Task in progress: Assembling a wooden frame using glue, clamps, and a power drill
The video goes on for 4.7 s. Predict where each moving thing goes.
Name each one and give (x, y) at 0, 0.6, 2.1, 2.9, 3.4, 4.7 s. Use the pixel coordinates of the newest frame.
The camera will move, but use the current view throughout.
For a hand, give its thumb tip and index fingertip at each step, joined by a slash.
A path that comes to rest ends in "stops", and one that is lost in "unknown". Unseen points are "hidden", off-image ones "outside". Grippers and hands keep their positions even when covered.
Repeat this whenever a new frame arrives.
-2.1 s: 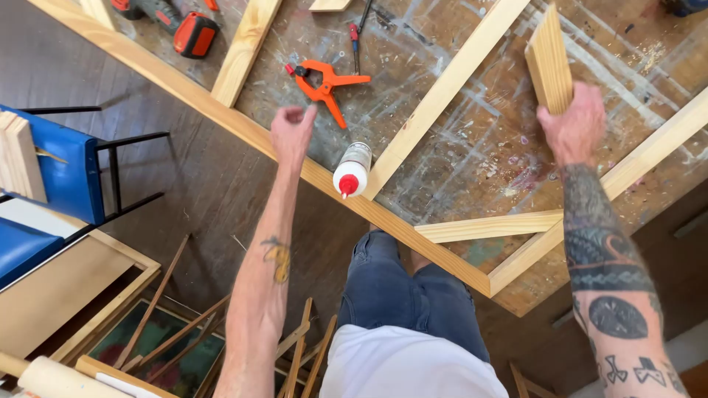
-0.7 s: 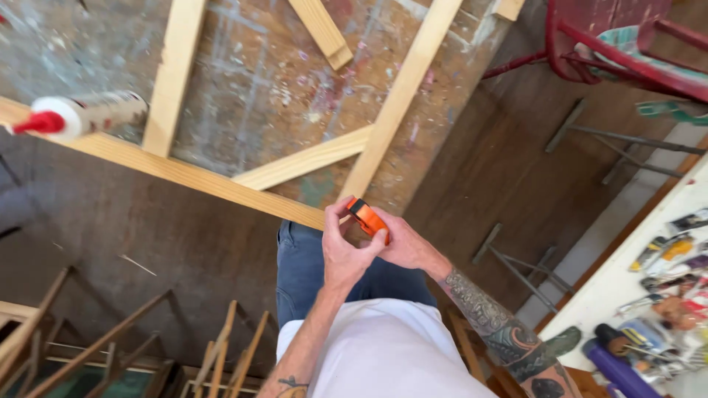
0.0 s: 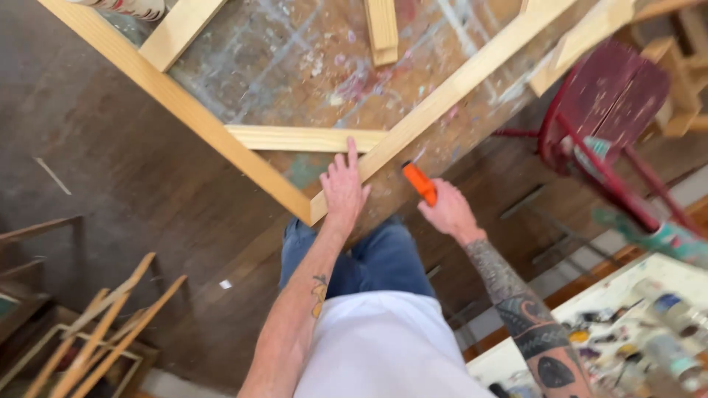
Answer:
orange spring clamp: (419, 182) (421, 166) (458, 138) stops
large wooden frame: (232, 55) (232, 55) (232, 55) (299, 57) outside outside
left hand: (371, 185)/(352, 136) (372, 178)/(360, 123) (375, 177)/(360, 120) (365, 184)/(362, 162) (356, 188)/(359, 163) (357, 185)/(358, 163)
right hand: (424, 202)/(430, 186) (425, 184)/(432, 170) (449, 154)/(475, 137) (384, 99)/(389, 96) (384, 102)/(388, 102) outside

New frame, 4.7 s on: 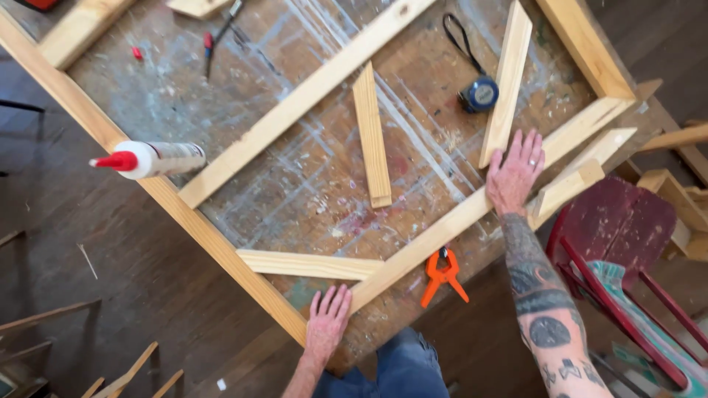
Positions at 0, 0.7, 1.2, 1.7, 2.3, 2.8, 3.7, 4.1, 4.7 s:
large wooden frame: (310, 94) (314, 93) (297, 102) (312, 83) (318, 154) (327, 198) (328, 221) (344, 225) (233, 152)
left hand: (348, 310)/(349, 289) (348, 315)/(350, 292) (332, 326)/(343, 296) (344, 314)/(349, 292) (354, 312)/(354, 289) (352, 312)/(354, 289) (302, 308)/(269, 306) (302, 317)/(270, 312) (312, 348)/(312, 347)
right hand: (497, 147)/(519, 126) (483, 82)/(494, 54) unknown

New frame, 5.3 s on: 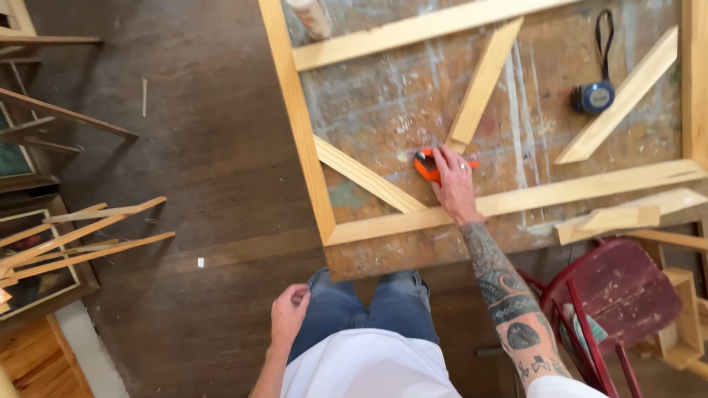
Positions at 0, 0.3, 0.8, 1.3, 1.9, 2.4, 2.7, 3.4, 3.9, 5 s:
white glue bottle with red nozzle: (310, 15) (310, 15) (310, 15) (310, 15) (338, 168) (378, 342) (364, 338) (380, 148) (390, 127) (390, 127)
left hand: (307, 294)/(309, 290) (277, 268)/(290, 272) (315, 146)/(317, 140) (312, 35)/outside (322, 199)/(340, 161) (350, 191)/(372, 175) (351, 192)/(376, 173) outside outside outside
right hand: (436, 186)/(434, 148) (422, 194)/(426, 176) (340, 213)/(346, 205) (323, 234)/(325, 231) (388, 193)/(359, 162) (405, 370)/(395, 331) (389, 352)/(375, 321) (391, 167)/(375, 160) (378, 182)/(369, 170) outside

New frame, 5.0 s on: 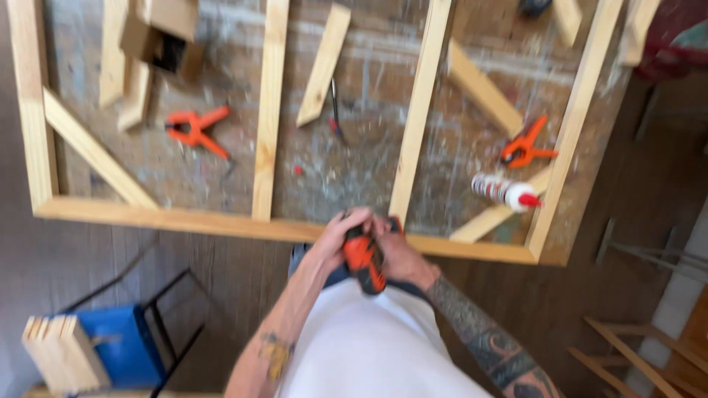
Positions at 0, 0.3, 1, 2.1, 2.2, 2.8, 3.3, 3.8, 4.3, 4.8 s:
orange and black cordless drill: (367, 254) (392, 253) (408, 255) (397, 246) (394, 239) (403, 255) (400, 267) (426, 258) (443, 319) (431, 312)
thin drill bit: hidden hidden hidden hidden hidden hidden hidden (421, 206) (478, 342) (482, 351)
short dark screwdriver bit: (323, 189) (371, 211) hidden (361, 147) stops
left hand: (376, 210)/(374, 230) (390, 221)/(389, 230) (364, 178)/(367, 180) (368, 231)/(362, 189) (374, 230)/(368, 187) outside outside (455, 271)/(432, 201) (473, 336)/(486, 329) (485, 358)/(497, 344)
right hand: (363, 267)/(364, 228) (405, 260)/(397, 238) (418, 269)/(415, 241) (396, 240)/(393, 225) (395, 239)/(393, 222) (399, 238)/(403, 233) (405, 247)/(407, 238) (410, 267)/(426, 242) (430, 304)/(443, 298) (431, 315)/(445, 308)

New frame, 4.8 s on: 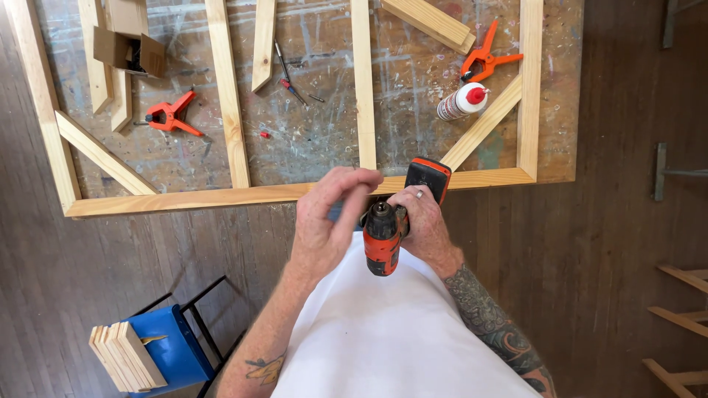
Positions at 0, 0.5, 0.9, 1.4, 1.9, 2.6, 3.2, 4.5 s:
thin drill bit: (364, 186) (366, 191) (367, 196) (360, 173) (357, 180) (360, 168) (380, 168) (379, 170)
left hand: (371, 195)/(378, 176) (355, 196)/(371, 181) (367, 197)/(385, 184) (364, 196)/(377, 179) (360, 189)/(352, 142) (365, 184)/(372, 157) (395, 214)/(378, 169) (376, 179)/(378, 171)
right hand: (381, 219)/(390, 206) (379, 222)/(386, 208) (378, 221)/(386, 208) (377, 229)/(384, 212) (377, 233)/(383, 210) (377, 232)/(384, 208) (382, 224)/(390, 201) (381, 226)/(391, 201)

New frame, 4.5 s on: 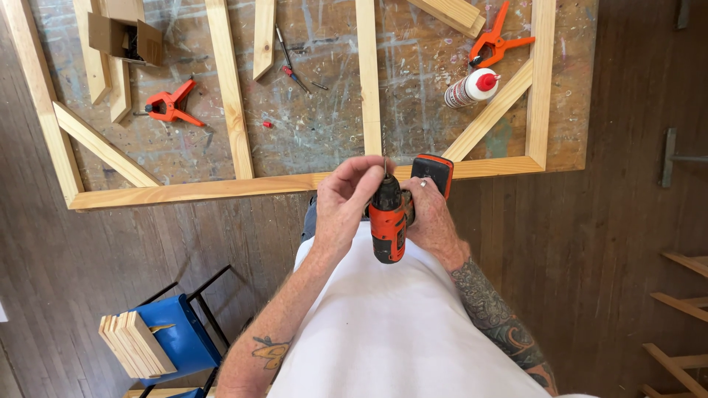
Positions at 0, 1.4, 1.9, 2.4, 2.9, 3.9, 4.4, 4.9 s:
orange and black cordless drill: (400, 216) (476, 276) (499, 283) (554, 268) (524, 232) (412, 60) (426, 79) (426, 79)
thin drill bit: (386, 161) (509, 218) (486, 211) (504, 226) (487, 181) (411, 2) hidden hidden
left hand: (384, 172)/(386, 163) (544, 272)/(516, 277) (519, 233)/(505, 250) (556, 231)/(548, 253) (534, 189)/(526, 202) (426, 54)/(406, 31) (439, 79)/(425, 78) (598, 113)/(566, 117)
right hand: (387, 217)/(398, 193) (471, 289)/(484, 271) (497, 286)/(514, 258) (571, 259)/(559, 244) (522, 221)/(523, 216) (555, 92)/(543, 77) (518, 63)/(491, 30) (526, 34)/(500, 13)

